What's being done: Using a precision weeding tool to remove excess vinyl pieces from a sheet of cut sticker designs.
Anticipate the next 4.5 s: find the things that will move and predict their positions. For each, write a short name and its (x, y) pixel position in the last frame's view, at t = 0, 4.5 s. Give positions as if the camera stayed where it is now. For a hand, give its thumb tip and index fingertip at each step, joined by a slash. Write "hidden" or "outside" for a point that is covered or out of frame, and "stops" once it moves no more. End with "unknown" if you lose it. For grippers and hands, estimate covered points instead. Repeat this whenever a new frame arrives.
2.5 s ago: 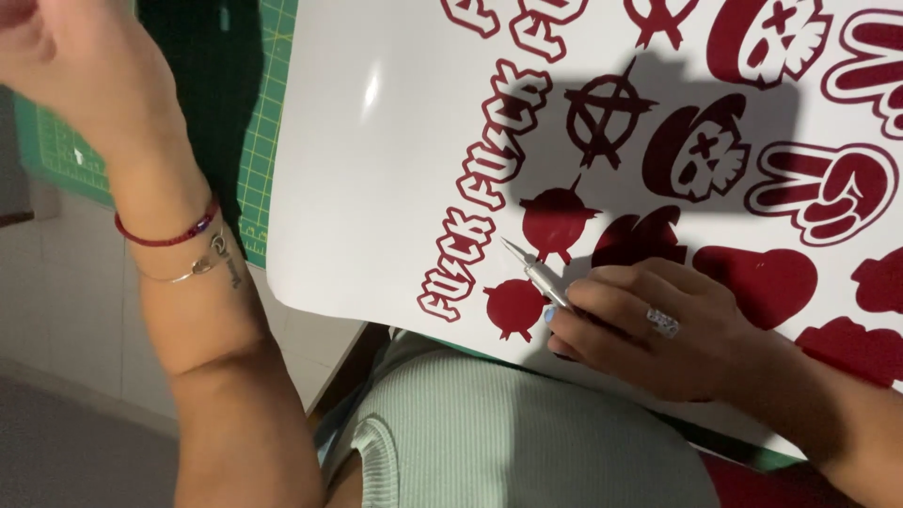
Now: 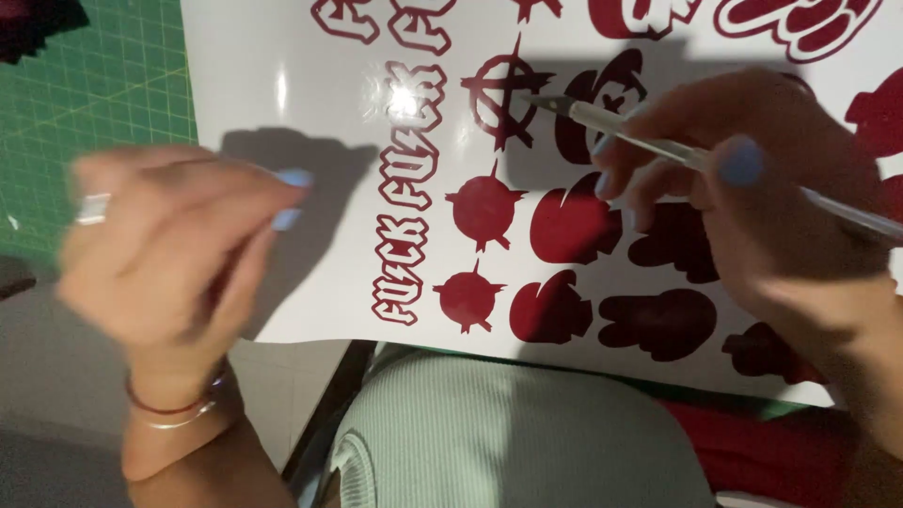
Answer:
silver craft knife (weeding tool): (713, 162) (620, 383)
left hand: (262, 196)/(292, 178) (14, 147)/outside
right hand: (716, 152)/(644, 138) (601, 387)/(585, 372)

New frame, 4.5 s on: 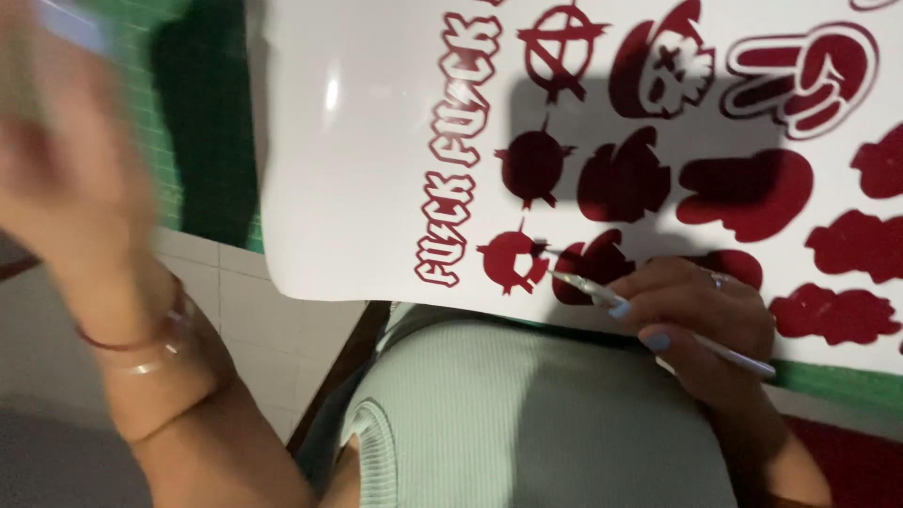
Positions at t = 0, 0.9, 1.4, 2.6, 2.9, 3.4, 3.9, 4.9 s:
silver craft knife (weeding tool): (660, 326) (608, 365) (610, 323) (621, 306) (619, 306) (617, 331) (610, 305) (610, 305)
left hand: (78, 66)/(21, 17) (505, 247)/(522, 197) (466, 260)/(482, 190) (482, 240)/(499, 236) (502, 246)/(519, 228) (511, 259)/(490, 276) (479, 228)/(476, 238) (486, 229)/(492, 231)
right hand: (642, 328)/(622, 320) (590, 388)/(572, 351) (599, 318)/(574, 310) (616, 296)/(592, 289) (609, 297)/(584, 289) (608, 335)/(577, 322) (594, 298)/(575, 290) (599, 299)/(574, 291)

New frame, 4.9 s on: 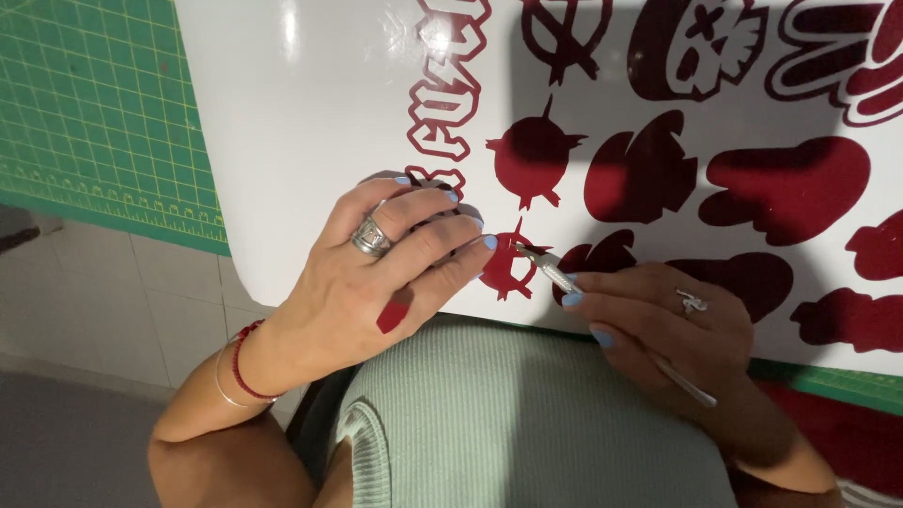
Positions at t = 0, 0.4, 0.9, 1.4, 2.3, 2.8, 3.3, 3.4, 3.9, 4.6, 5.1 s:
silver craft knife (weeding tool): (617, 325) (606, 328) (626, 340) (612, 338) (610, 347) (613, 352) (599, 348) (601, 350) (607, 353) (683, 366) (780, 318)
left hand: (477, 240)/(484, 244) (485, 239)/(489, 246) (445, 230)/(461, 248) (473, 262)/(479, 269) (492, 275)/(486, 277) (449, 266)/(451, 285) (473, 277)/(479, 276) (480, 280)/(477, 282) (481, 284)/(482, 284) (470, 264)/(472, 273) (457, 261)/(457, 267)
right hand: (604, 319)/(577, 306) (583, 327)/(567, 310) (613, 342)/(582, 320) (592, 328)/(569, 320) (590, 355)/(565, 331) (596, 339)/(568, 332) (572, 341)/(554, 330) (575, 347)/(557, 334) (585, 342)/(564, 331) (697, 379)/(640, 354) (727, 322)/(703, 278)

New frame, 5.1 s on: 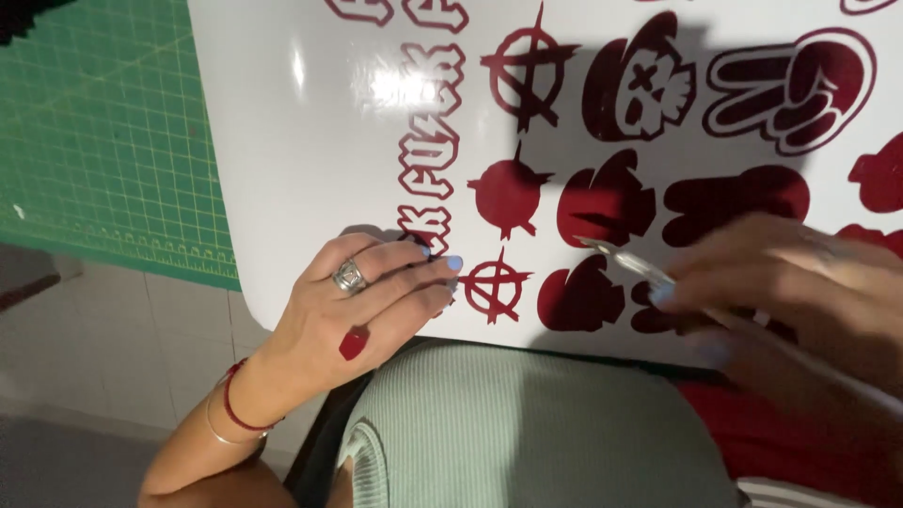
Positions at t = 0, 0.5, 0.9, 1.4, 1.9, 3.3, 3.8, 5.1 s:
silver craft knife (weeding tool): (734, 323) (691, 244) (677, 254) (675, 245) (668, 246) (665, 220) (652, 227) (633, 229)
left hand: (447, 284)/(447, 289) (430, 270)/(439, 277) (425, 236)/(434, 247) (464, 212)/(474, 213) (476, 147)/(513, 165) (495, 117)/(487, 147) (499, 114)/(496, 146) (488, 139)/(460, 146)
right hand: (690, 330)/(665, 290) (650, 237)/(624, 246) (639, 254)/(618, 257) (634, 238)/(611, 239) (620, 244)/(606, 239) (632, 214)/(610, 216) (613, 228)/(592, 222) (613, 228)/(581, 220)

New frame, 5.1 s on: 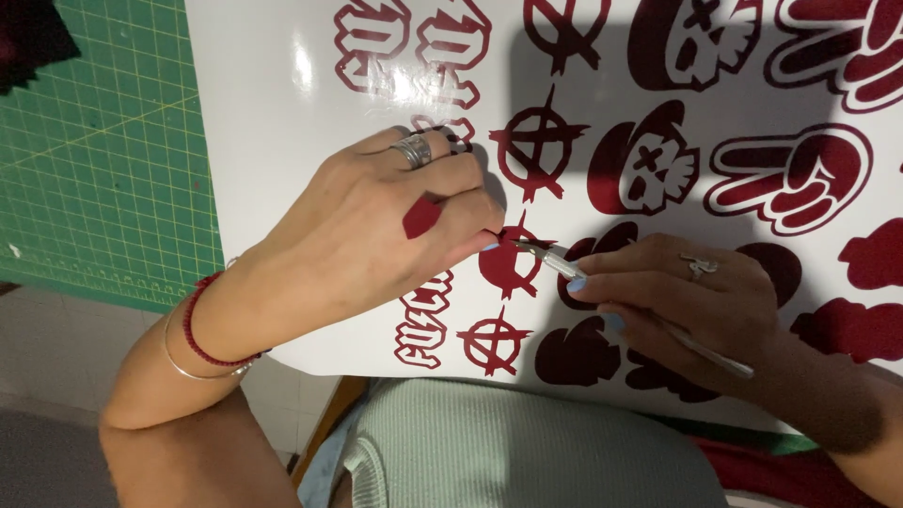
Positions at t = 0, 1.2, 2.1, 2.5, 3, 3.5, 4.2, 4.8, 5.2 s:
silver craft knife (weeding tool): (634, 308) (648, 335) (639, 320) (633, 321) (631, 323) (627, 324) (629, 345) (618, 343) (613, 341)
left hand: (494, 209)/(466, 216) (479, 225)/(466, 234) (491, 226)/(467, 215) (489, 228)/(464, 199) (497, 237)/(477, 211) (515, 249)/(488, 218) (418, 242)/(427, 279) (434, 230)/(468, 254) (457, 221)/(493, 242)
right hand: (614, 305)/(582, 292) (617, 332)/(589, 316) (612, 315)/(586, 304) (606, 312)/(582, 305) (604, 315)/(577, 309) (599, 328)/(574, 315) (592, 341)/(571, 327) (585, 337)/(568, 322) (581, 347)/(563, 329)

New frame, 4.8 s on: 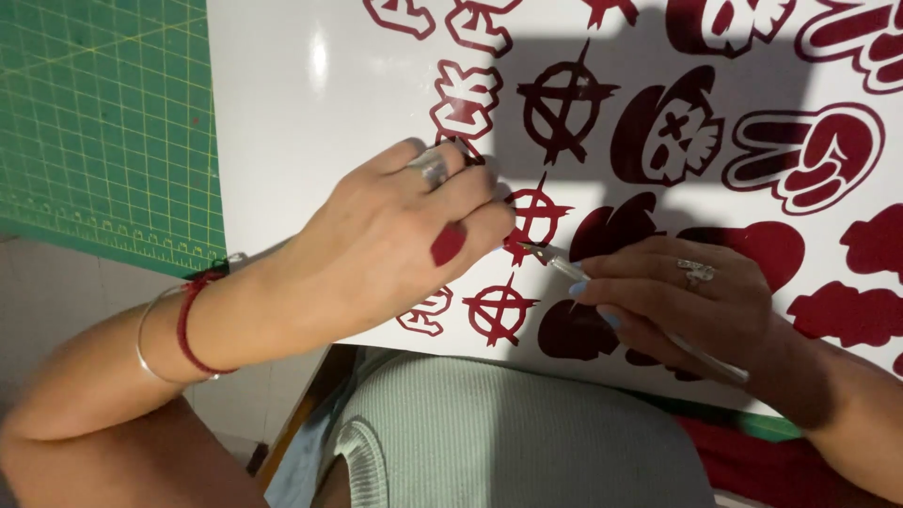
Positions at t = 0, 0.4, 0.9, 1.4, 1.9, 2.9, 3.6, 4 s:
silver craft knife (weeding tool): (635, 310) (630, 308) (724, 314) (894, 378) (752, 467) (723, 431) stops
left hand: (453, 189)/(488, 215) (477, 181)/(516, 202) (496, 222)/(482, 226) (444, 230)/(448, 213) (461, 280)/(456, 288) (568, 363)/(569, 366) (565, 357)/(559, 361) (579, 356)/(570, 358)
right hand: (601, 304)/(583, 289) (598, 314)/(578, 296) (680, 297)/(673, 298) (833, 418)/(860, 340) (737, 464)/(703, 430) (725, 418)/(686, 414) (723, 411)/(682, 407) (731, 447)/(685, 403)

